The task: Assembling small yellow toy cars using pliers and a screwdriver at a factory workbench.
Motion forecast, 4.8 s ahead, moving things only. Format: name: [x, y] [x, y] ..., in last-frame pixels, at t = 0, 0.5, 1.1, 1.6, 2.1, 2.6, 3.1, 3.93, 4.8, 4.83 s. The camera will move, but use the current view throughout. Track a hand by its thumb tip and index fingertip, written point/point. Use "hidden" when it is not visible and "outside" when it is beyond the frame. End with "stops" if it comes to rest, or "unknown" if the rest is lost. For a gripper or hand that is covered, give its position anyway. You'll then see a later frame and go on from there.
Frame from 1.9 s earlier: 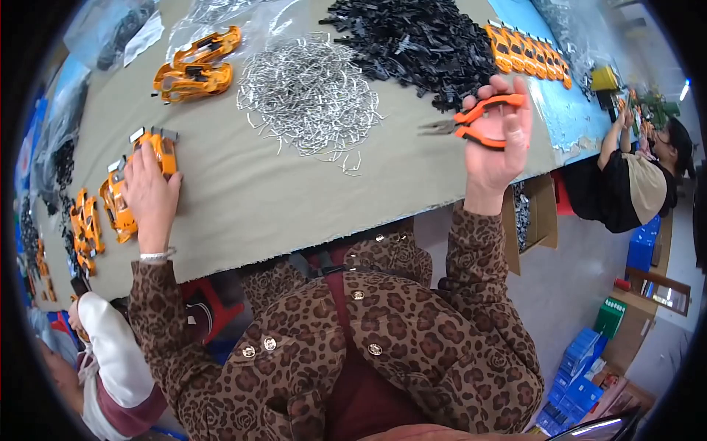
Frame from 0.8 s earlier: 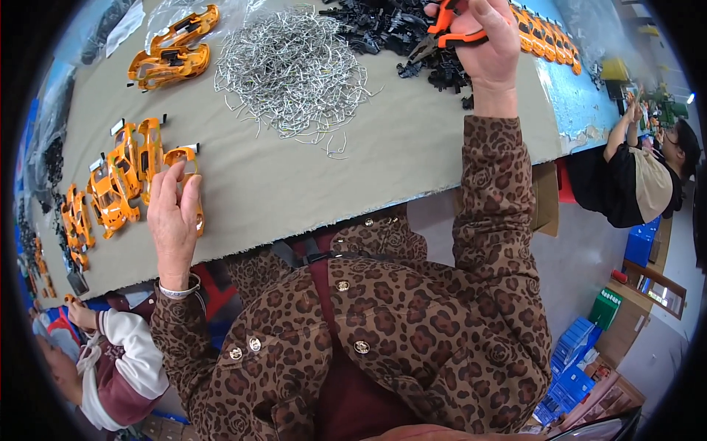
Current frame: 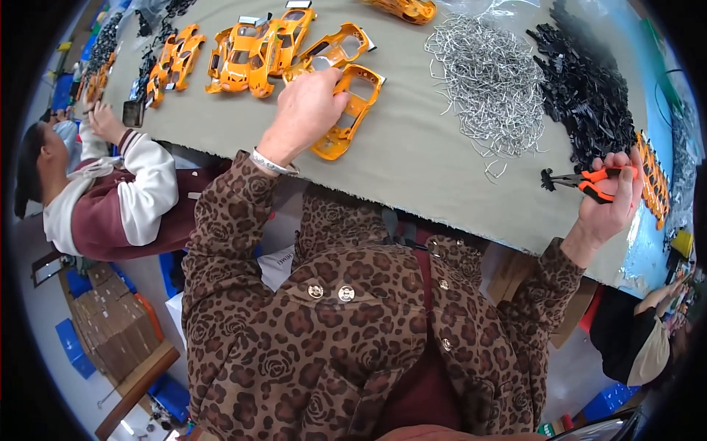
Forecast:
orange-handled pliers: [588, 182] [589, 179] [515, 139] [494, 130] [477, 115] [485, 138] [466, 183] [480, 176] [587, 220] [595, 223]
yellow toy car shell: [349, 110] [430, 129] [446, 131] [447, 130] [446, 133] [445, 136] [441, 137] [445, 129] [425, 3] [425, 3]
small black plastic part: [547, 179] [514, 147] [450, 131] [453, 132] [444, 143] [440, 148] [435, 145] [438, 136] hidden hidden
left hand: [342, 91]/[336, 84] [427, 75]/[458, 100] [435, 63]/[481, 102] [440, 67]/[476, 90] [442, 72]/[475, 93] [436, 74]/[475, 91] [442, 75]/[469, 105] [450, 71]/[472, 99] outside outside
right hand: [630, 174]/[631, 148] [664, 235]/[666, 172] [598, 158]/[597, 103] [501, 111]/[527, 49] [476, 82]/[485, 40] [516, 104]/[535, 62] [472, 202]/[524, 142] [506, 200]/[541, 145] [621, 268]/[648, 222] [628, 267]/[653, 223]

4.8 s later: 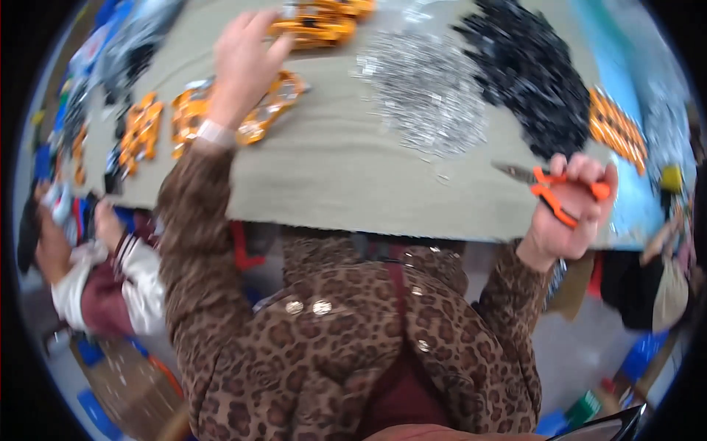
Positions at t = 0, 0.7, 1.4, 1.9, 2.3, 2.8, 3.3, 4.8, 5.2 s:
orange-handled pliers: [546, 184] [565, 141] [549, 138] [526, 98] [522, 99] [423, 141] [378, 151] [367, 137] [382, 161]
yellow toy car shell: [271, 106] [297, 157] [329, 166] [326, 157] [335, 166] [370, 152] stops
small black plastic part: hidden hidden [495, 123] [493, 122] [495, 126] [368, 151] [363, 158] [368, 162] [376, 160]
left hand: [286, 35]/[277, 13] [287, 130]/[315, 125] [294, 124]/[351, 126] [287, 112]/[350, 119] [295, 110]/[357, 126] [341, 90]/[394, 115] [343, 92]/[396, 110] [344, 98]/[385, 101] [343, 97]/[387, 105]
right hand: [596, 214]/[611, 159] [593, 137]/[605, 117] [589, 133]/[591, 101] [560, 72]/[534, 27] [557, 79]/[541, 44] [529, 138]/[506, 61] [408, 123]/[407, 52] [350, 95]/[353, 39] [390, 129]/[409, 73]

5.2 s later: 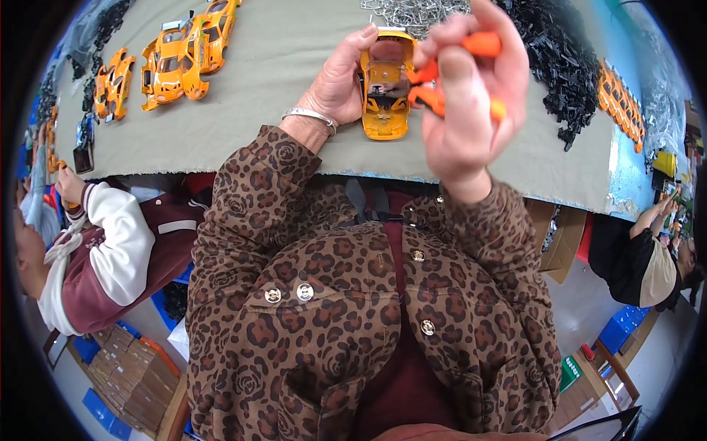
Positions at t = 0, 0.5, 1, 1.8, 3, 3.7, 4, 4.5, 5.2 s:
orange-handled pliers: [425, 86] [448, 105] [501, 148] [597, 176] [567, 158] [553, 137] [441, 91] [394, 93] [397, 84]
yellow toy car shell: [387, 85] [388, 87] outside outside stops
yellow toy car shell: [192, 62] [192, 62] [192, 62] [194, 57] [370, 102] [379, 106] [373, 105] stops
small black plastic part: hidden hidden hidden [569, 158] [569, 158] [478, 117] [368, 105] [357, 112] [368, 121]
left hand: [365, 24]/[410, 40] [372, 22]/[416, 46] outside [210, 56]/[191, 38] [330, 53]/[379, 70] [360, 41]/[409, 71] [356, 41]/[406, 66] [355, 43]/[407, 65] [356, 51]/[403, 61]
right hand: [445, 49]/outside [510, 153]/[541, 49] [546, 187]/[571, 111] [620, 202]/[640, 188] [602, 163]/[607, 138] [620, 162]/[623, 117] [548, 97]/[532, 22] [440, 74]/outside [430, 30]/outside

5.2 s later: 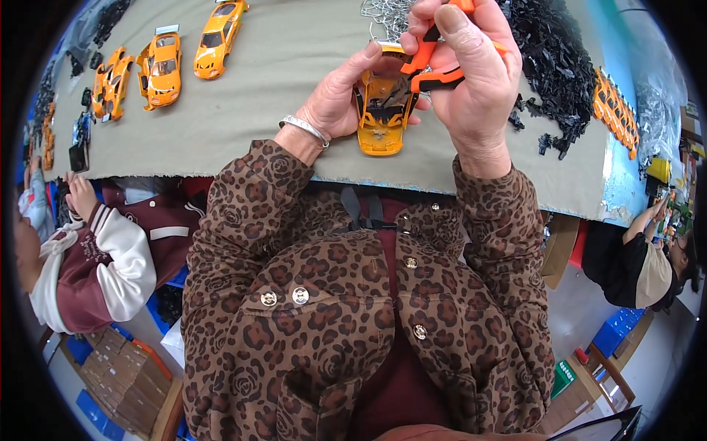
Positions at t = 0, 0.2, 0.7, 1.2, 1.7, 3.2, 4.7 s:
orange-handled pliers: [420, 72] [424, 87] [421, 137] [472, 155] [520, 167] [580, 131] [412, 84]
yellow toy car shell: [384, 101] [381, 101] [378, 96] [291, 11] outside stops
yellow toy car shell: [219, 37] [219, 37] [219, 37] [219, 37] hidden [358, 110] [379, 102]
small black plastic part: [383, 112] [380, 114] [374, 107] [301, 15] hidden hidden hidden
small black plastic part: hidden hidden hidden hidden hidden [524, 108] [375, 118]
left hand: [366, 40]/[414, 56] [360, 39]/[409, 55] [363, 38]/[414, 61] outside outside [338, 39]/[396, 77] [365, 41]/[408, 57]
right hand: [462, 16]/outside [499, 81]/[508, 12] [436, 179]/[496, 100] [516, 201]/[550, 113] [561, 206]/[590, 140] [630, 145]/[633, 116] [439, 40]/outside

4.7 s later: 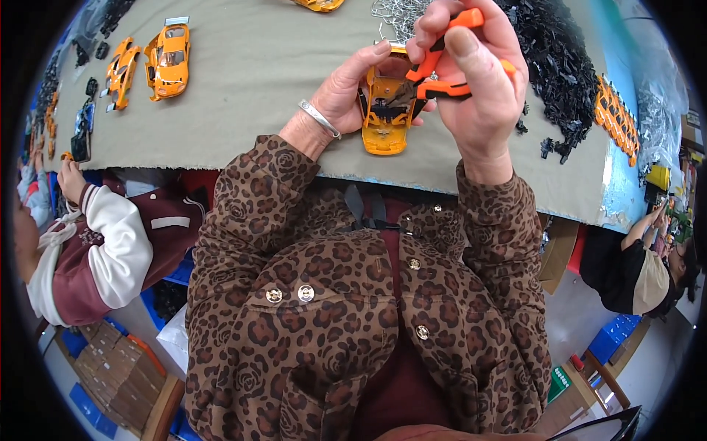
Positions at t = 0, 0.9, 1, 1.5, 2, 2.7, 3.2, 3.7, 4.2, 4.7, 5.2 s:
orange-handled pliers: [426, 79] [417, 141] [427, 135] [484, 144] [588, 173] [583, 175] [570, 166] [473, 89] [439, 86] [421, 74] [418, 74]
yellow toy car shell: [388, 101] [384, 98] [387, 104] outside outside stops
yellow toy car shell: [170, 60] [170, 60] [170, 60] [170, 60] [164, 59] [274, 77] [353, 103] [378, 98] stops
small black plastic part: [551, 148] [551, 148] [551, 148] [551, 148] [551, 148] [552, 152] [538, 146] [381, 96] [375, 96] [371, 98] [370, 111]
left hand: [380, 38]/[420, 58] [382, 43]/[422, 66] [376, 43]/[416, 63] outside [174, 65]/[158, 42] [229, 40]/[274, 23] [322, 39]/[381, 66] [363, 30]/[411, 59] [367, 31]/[414, 58] [361, 27]/[411, 47] [358, 32]/[412, 52]
right hand: [457, 37]/outside [428, 166]/[485, 92] [452, 178]/[507, 83] [536, 189]/[565, 107] [623, 206]/[642, 183] [623, 191]/[630, 184] [612, 179]/[616, 177] [575, 101]/[575, 44] [512, 72]/[520, 15] [460, 40]/outside [495, 46]/outside

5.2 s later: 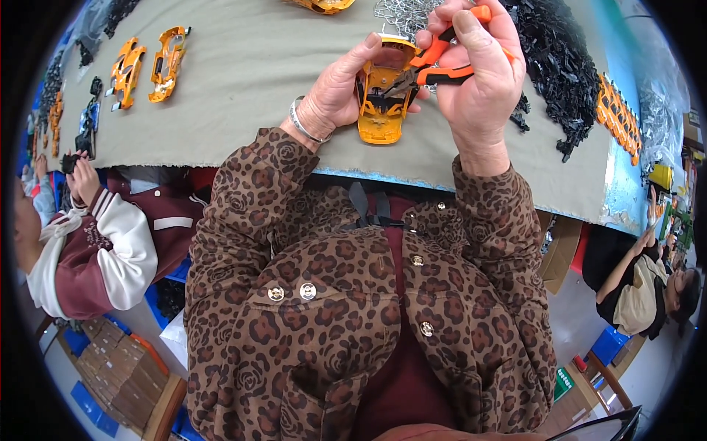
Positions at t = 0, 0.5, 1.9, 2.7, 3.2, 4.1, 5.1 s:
orange-handled pliers: [429, 68] [425, 111] [586, 161] [562, 139] [542, 129] [473, 76] [444, 96]
yellow toy car shell: [386, 90] [384, 89] [271, 15] stops
yellow toy car shell: [167, 64] [167, 64] [240, 91] [397, 87] [404, 90] [402, 90] [395, 94]
small black plastic part: [384, 100] [380, 99] [281, 19] stops
small black plastic part: hidden hidden [570, 152] [570, 152] [498, 130] [408, 85] [397, 104]
left hand: [367, 29]/[418, 50] [371, 28]/[413, 53] [242, 98]/[228, 65] [369, 58]/[398, 65] [363, 26]/[418, 58] [382, 28]/[433, 59] [374, 31]/[421, 54]
right hand: [499, 44]/outside [448, 124]/[501, 62] [622, 181]/[635, 168] [611, 153]/[613, 116] [589, 120]/[589, 100] [546, 67]/[541, 23] [487, 99]/[507, 37]

